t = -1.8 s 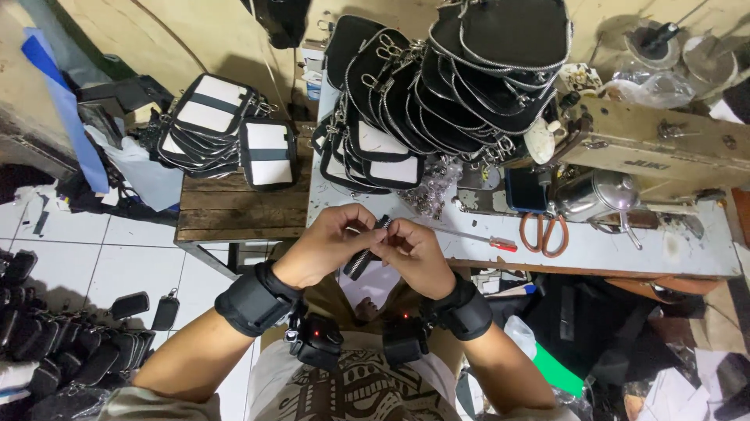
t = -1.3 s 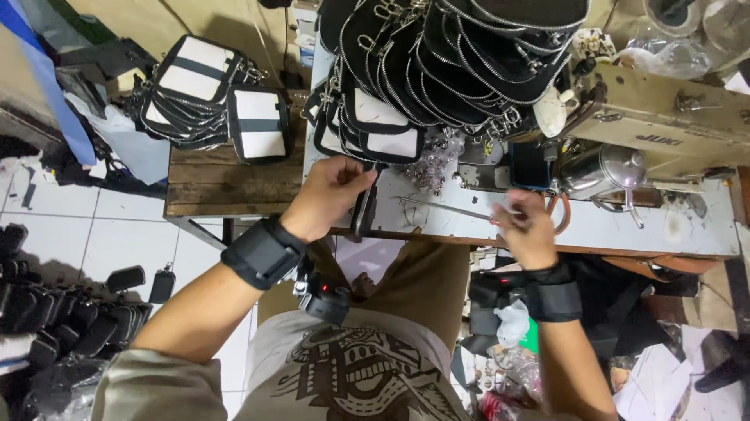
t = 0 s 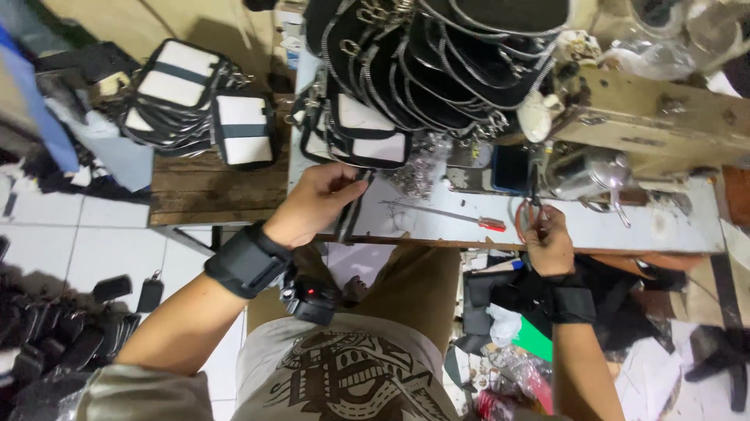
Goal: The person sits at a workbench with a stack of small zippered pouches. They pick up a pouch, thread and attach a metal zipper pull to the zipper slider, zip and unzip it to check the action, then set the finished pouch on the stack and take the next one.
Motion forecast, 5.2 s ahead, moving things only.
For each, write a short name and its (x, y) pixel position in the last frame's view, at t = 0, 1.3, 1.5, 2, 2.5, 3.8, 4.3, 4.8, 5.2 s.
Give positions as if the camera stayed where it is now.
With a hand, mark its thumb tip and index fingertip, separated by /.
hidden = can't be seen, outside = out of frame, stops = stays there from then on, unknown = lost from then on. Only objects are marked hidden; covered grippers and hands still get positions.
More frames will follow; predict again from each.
small black zippered pouch: (352, 210) (338, 227) (338, 227) (338, 226) (338, 228) (332, 238) (319, 224) (320, 218) (325, 223)
orange-handled scissors: (533, 201) (397, 250) (397, 251) (398, 250) (401, 251) (400, 249) (511, 220) (509, 200) (506, 201)
left hand: (363, 183)/(362, 185) (358, 216)/(363, 215) (357, 217)/(362, 213) (357, 215)/(362, 211) (358, 217)/(361, 213) (352, 226)/(357, 222) (312, 209)/(316, 204) (314, 206)/(316, 204) (319, 213)/(320, 202)
right hand: (532, 231)/(545, 210) (397, 276)/(388, 260) (396, 270)/(388, 261) (391, 273)/(391, 264) (399, 276)/(395, 263) (394, 275)/(399, 261) (503, 238)/(513, 229) (514, 220)/(511, 196) (516, 212)/(515, 196)

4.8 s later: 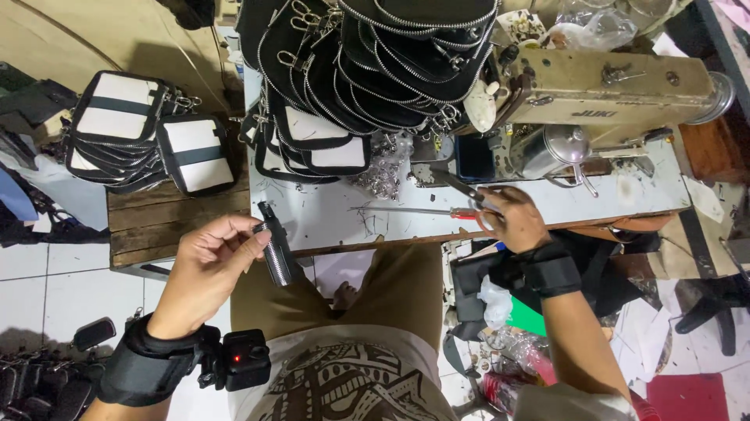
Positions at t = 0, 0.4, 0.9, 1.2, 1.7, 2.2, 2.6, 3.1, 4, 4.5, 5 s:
small black zippered pouch: (275, 246) (282, 250) (297, 250) (291, 245) (289, 244) (282, 243) (270, 245) (267, 244) (273, 252) (279, 254) (264, 269)
left hand: (266, 234)/(269, 231) (274, 240)/(275, 228) (292, 237)/(299, 227) (291, 227)/(299, 227) (293, 224)/(298, 229) (262, 222)/(270, 226) (249, 226)/(260, 229) (253, 230)/(263, 231) (264, 232)/(268, 234) (269, 233)/(274, 236) (240, 256)/(247, 252)
right hand: (484, 213)/(478, 191) (485, 206)/(483, 190) (308, 235)/(291, 216) (304, 221)/(296, 221) (303, 221)/(300, 223) (315, 209)/(311, 209) (326, 203)/(309, 198) (319, 199)/(323, 205) (331, 260)/(340, 244) (353, 239)/(352, 231) (350, 243)/(353, 237)

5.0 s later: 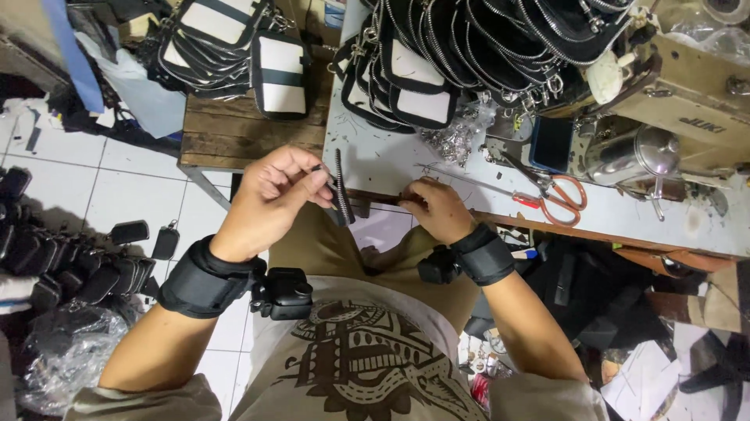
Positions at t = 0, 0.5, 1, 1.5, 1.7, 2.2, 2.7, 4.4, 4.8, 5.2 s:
small black zippered pouch: (340, 193) (278, 188) (212, 107) (75, 116) (80, 121) (123, 118) (157, 137) hidden (123, 215) (71, 182)
left hand: (321, 173)/(327, 172) (258, 173)/(262, 172) (198, 111)/(202, 110) (67, 117)/(74, 117) (71, 121)/(78, 122) (97, 124)/(107, 126) (129, 151)/(131, 149) unknown
right hand: (403, 201)/(406, 196) (396, 199)/(397, 194) (393, 201)/(393, 194) (405, 204)/(410, 185) (403, 212)/(409, 193) (394, 208)/(400, 187) (377, 195)/(379, 192) (368, 313)/(360, 312) (365, 267)/(359, 263) (350, 251)/(343, 243)

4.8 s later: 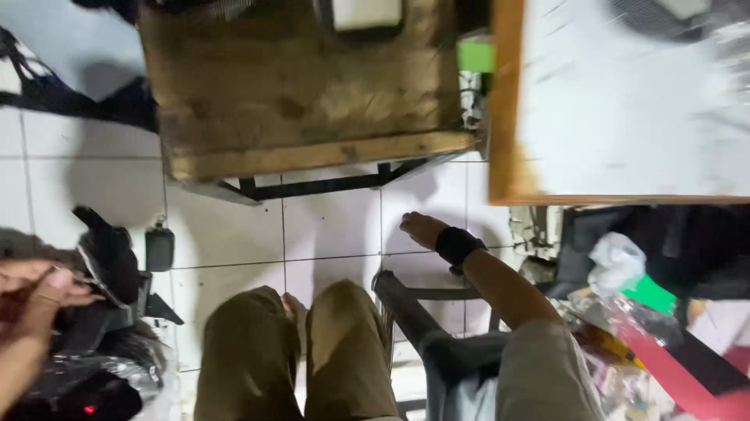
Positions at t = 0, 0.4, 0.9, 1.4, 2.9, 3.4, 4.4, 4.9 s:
small black zippered pouch: (108, 260) outside hidden hidden outside outside outside outside
left hand: (63, 266)/(67, 269) outside unknown
right hand: (411, 233)/(403, 229) (415, 253)/(404, 243) (606, 372)/(593, 364) outside outside outside outside outside

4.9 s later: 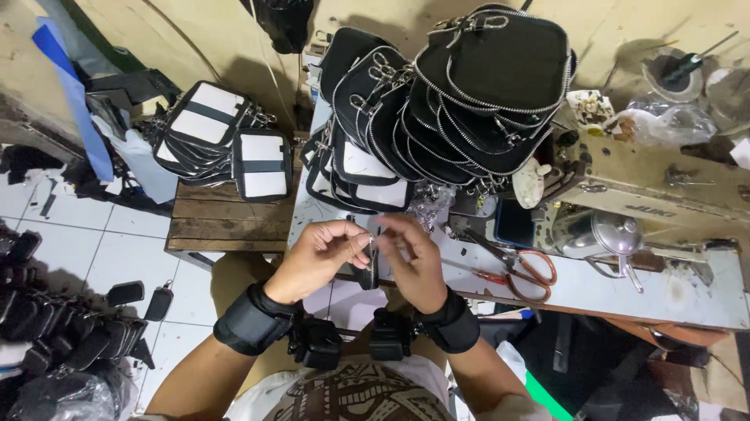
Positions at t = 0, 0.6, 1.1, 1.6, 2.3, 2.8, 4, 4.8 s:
small metal zipper slider: (371, 239) (363, 247) (364, 256) (362, 257) (361, 243) (361, 246) stops
left hand: (367, 238)/(375, 241) (357, 242)/(361, 250) (358, 253)/(361, 262) (358, 252)/(361, 261) (358, 240)/(363, 244) (359, 233)/(360, 247) (365, 244)/(368, 248) (364, 243)/(366, 247)
right hand: (383, 238)/(377, 219) (369, 256)/(376, 256) (367, 269)/(373, 272) (368, 264)/(373, 270) (357, 258)/(373, 243) (362, 255)/(369, 245) stops

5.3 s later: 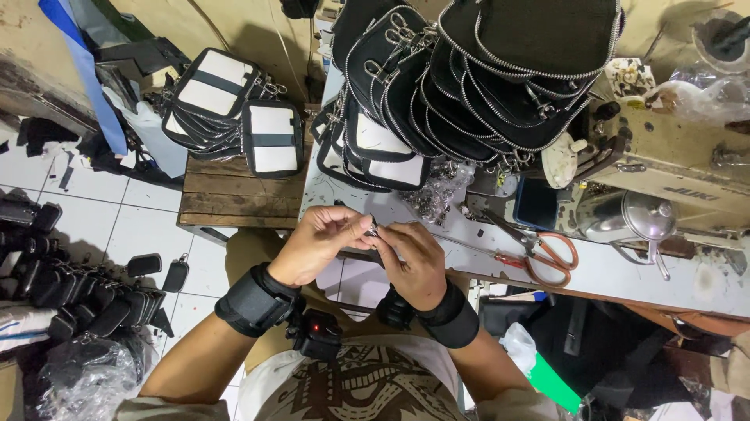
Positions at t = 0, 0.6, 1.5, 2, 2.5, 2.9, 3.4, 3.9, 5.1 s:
small black zippered pouch: (368, 230) (369, 233) (368, 232) (369, 232) (367, 241) (373, 241) (361, 246) (356, 245) (354, 245)
thin red-handled screwdriver: (480, 251) (480, 251) (480, 251) (480, 251) (480, 251) (480, 251) (480, 251) (482, 246) (464, 243)
small metal zipper slider: (373, 229) (371, 229) (369, 228) (371, 232) (370, 228) (370, 225) (362, 220) (361, 220) (361, 241)
left hand: (375, 221)/(377, 230) (376, 219)/(379, 228) (367, 218)/(372, 228) (370, 225)/(373, 232) (382, 228)/(379, 235) (368, 232)/(373, 229) (355, 216)/(360, 224) (356, 216)/(360, 221) (361, 228)/(365, 236)
right hand: (374, 237)/(379, 226) (372, 237)/(376, 226) (371, 238)/(374, 223) (372, 236)/(374, 228) (375, 233)/(378, 227) (387, 242)/(394, 224) (439, 240)/(435, 235) (431, 231)/(414, 225) (361, 241)/(374, 241)

